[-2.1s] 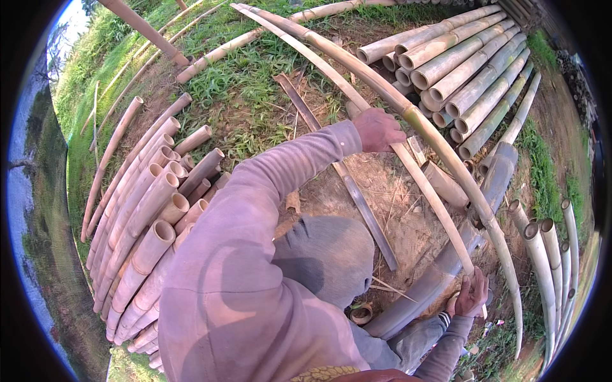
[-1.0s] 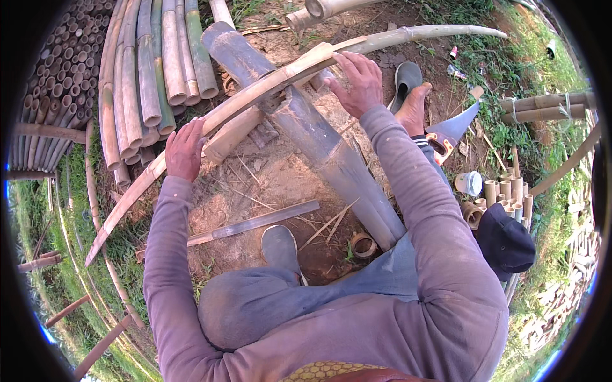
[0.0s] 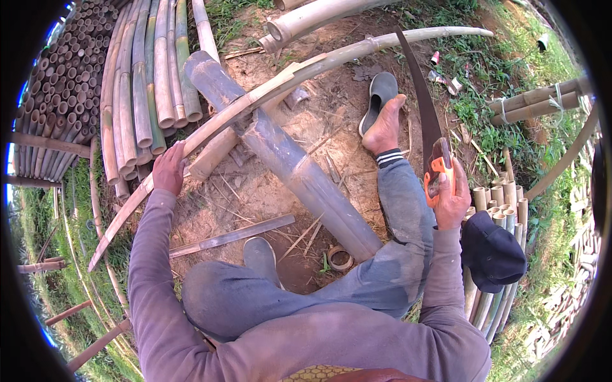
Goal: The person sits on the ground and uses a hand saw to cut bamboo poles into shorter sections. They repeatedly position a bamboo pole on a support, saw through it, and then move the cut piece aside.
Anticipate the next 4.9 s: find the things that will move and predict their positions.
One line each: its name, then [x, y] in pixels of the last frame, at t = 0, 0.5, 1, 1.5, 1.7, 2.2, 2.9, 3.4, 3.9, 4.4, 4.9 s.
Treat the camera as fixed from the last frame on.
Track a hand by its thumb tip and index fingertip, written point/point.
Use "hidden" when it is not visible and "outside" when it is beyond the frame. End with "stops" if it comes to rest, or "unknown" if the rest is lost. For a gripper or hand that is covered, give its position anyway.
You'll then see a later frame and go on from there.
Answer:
hand saw with orange handle: [431, 134] [385, 133] [379, 123] [376, 112] [376, 114] [354, 116] [246, 160] [276, 151] [272, 150] [272, 146] [254, 133]
long thin split bamboo strip: [203, 134] [199, 137] [198, 138] [197, 138] [223, 165] [244, 240] stops
long bamboo pole: [244, 107] [244, 107] [244, 107] [244, 107] [244, 107] [223, 122] [196, 153] [199, 141] [214, 131] [210, 133] [208, 136]
right hand: [443, 174]/[452, 161] [419, 170]/[423, 150] [416, 157]/[418, 138] [405, 143]/[407, 123] [408, 145]/[411, 127] [401, 150]/[405, 131] [331, 208]/[335, 164] [343, 181]/[351, 161] [333, 188]/[343, 161] [331, 176]/[337, 153] [319, 151]/[323, 133]

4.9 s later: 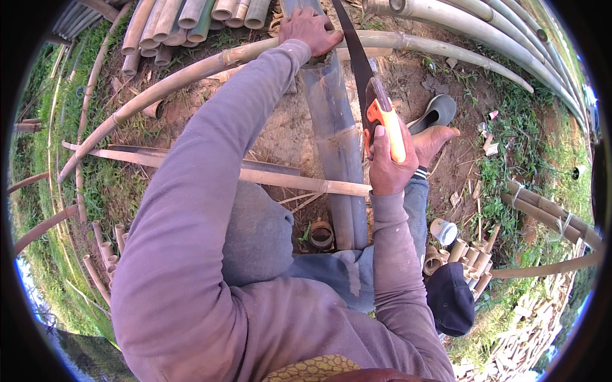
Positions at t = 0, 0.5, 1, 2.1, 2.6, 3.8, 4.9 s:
hand saw with orange handle: [365, 84] [362, 72] [365, 80] [360, 46] [360, 46] [355, 40] [362, 82]
long bamboo pole: [258, 50] [254, 51] [264, 50] [268, 49] stops
left hand: [340, 36]/[325, 26] [335, 34]/[326, 19] [262, 60]/[260, 45] stops
right hand: [379, 133]/[389, 119] [371, 120]/[383, 106] [381, 128]/[393, 112] [376, 77]/[388, 65] [378, 76]/[386, 66] [371, 61]/[379, 52] [378, 120]/[387, 107]

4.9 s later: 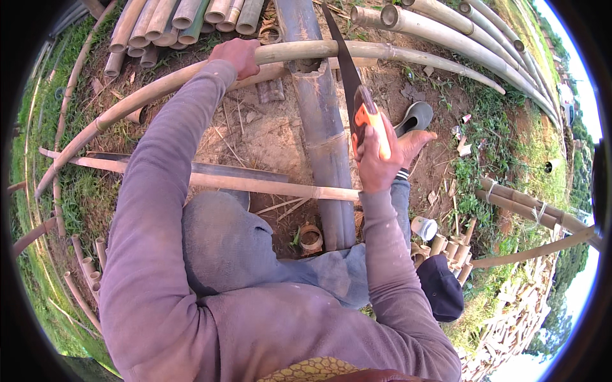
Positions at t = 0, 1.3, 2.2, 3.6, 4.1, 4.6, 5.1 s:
hand saw with orange handle: [354, 91] [357, 58] [361, 147] [364, 50] [354, 79] [352, 100] [330, 126]
long bamboo pole: [263, 54] [264, 56] [258, 55] [187, 73] [184, 75] [148, 93] [143, 101]
left hand: [253, 66]/[253, 52] [254, 68]/[256, 53] [249, 68]/[252, 53] [257, 66]/[256, 50] [255, 67]/[253, 52] [209, 67]/[186, 57] [119, 105]/[124, 105]
right hand: [369, 126]/[376, 114] [364, 87]/[368, 81] [371, 186]/[384, 168] [361, 73]/[366, 66] [355, 93]/[359, 88] [352, 150]/[371, 130] [328, 68]/[343, 39]

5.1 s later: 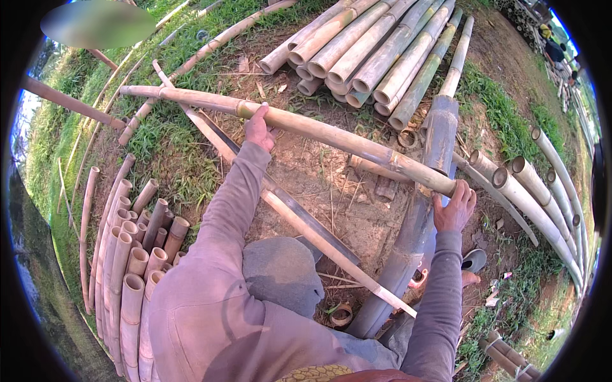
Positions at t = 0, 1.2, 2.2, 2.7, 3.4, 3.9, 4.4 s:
long bamboo pole: [292, 122] [415, 106] [345, 36] [330, 29] [348, 14] stops
long bamboo pole: hidden hidden hidden hidden [358, 21] [354, 19] [407, 110]
left hand: [264, 104]/[265, 106] [399, 103]/[402, 104] [278, 93]/[279, 99] [288, 62]/[282, 71] [292, 73]/[296, 83] [293, 69]/[298, 80] [370, 245]/[370, 245]
right hand: [438, 196]/[461, 180] [359, 269]/[365, 263] [353, 296]/[367, 287] [360, 293]/[375, 284] [363, 298]/[378, 291] [366, 297]/[379, 290] [383, 219]/[390, 208]

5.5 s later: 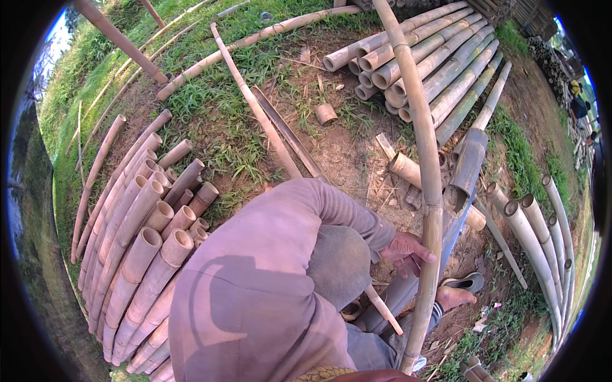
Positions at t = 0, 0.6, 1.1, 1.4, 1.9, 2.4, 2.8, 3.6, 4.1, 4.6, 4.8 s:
hand saw with orange handle: [448, 250] [448, 250] [448, 250] [448, 250] [448, 250] [448, 250] [448, 250] [448, 250] [448, 250] [443, 258] [440, 315]
long thin split bamboo strip: [287, 162] [287, 162] [302, 201] [306, 168] [326, 153] [354, 158] [412, 152] [435, 163] [447, 173] [435, 161] [434, 161]
long bamboo pole: [429, 162] [371, 130] [370, 110] [370, 110] [370, 110] [370, 110] [370, 110] [392, 141] [411, 150] [398, 141] [400, 143]
left hand: [432, 261]/[432, 266] [393, 150]/[390, 157] [275, 136]/[267, 134] [276, 112]/[277, 116] [288, 96]/[287, 98] [297, 85]/[296, 87] [356, 111]/[352, 91] [416, 161]/[430, 155] stops
right hand: [391, 371]/[414, 367] [469, 272]/[484, 254] [354, 284]/[371, 267] [386, 287]/[403, 271] [404, 275]/[421, 257] [417, 264]/[433, 245] [454, 215]/[464, 206] [460, 240]/[474, 241] [433, 326]/[437, 326] [409, 289]/[415, 286] [406, 323]/[413, 324]

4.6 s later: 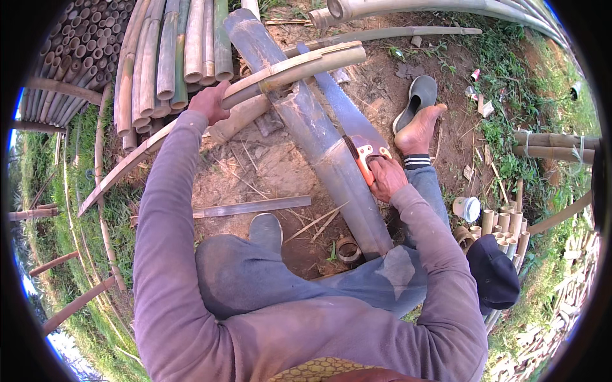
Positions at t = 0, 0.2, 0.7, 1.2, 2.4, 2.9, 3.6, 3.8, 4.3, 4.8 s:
hand saw with orange handle: [352, 124] [390, 196] [332, 204] [325, 198] [326, 198] [317, 204] [131, 239] [245, 159] [325, 140] [317, 135]
long thin split bamboo strip: [225, 95] [221, 98] [200, 108] [203, 107] [227, 217] [221, 202] stops
long bamboo pole: [228, 101] [228, 101] [217, 105] [217, 106] [197, 115] [209, 113] [202, 117] [206, 113] stops
left hand: [224, 115]/[225, 89] [225, 116]/[226, 89] [228, 110]/[230, 85] [229, 110]/[231, 84] [236, 212]/[230, 194] [221, 120]/[205, 107] [274, 87]/[262, 64] [311, 62]/[302, 52] [312, 58]/[304, 59] [313, 57]/[304, 57]
right hand: [371, 177]/[373, 167] [395, 215]/[403, 208] [385, 240]/[392, 234] [387, 234]/[390, 227] [397, 229]/[401, 230] [414, 225]/[417, 220] [415, 207]/[429, 189] [377, 194]/[398, 168] [370, 189]/[387, 163] [370, 180]/[385, 157]

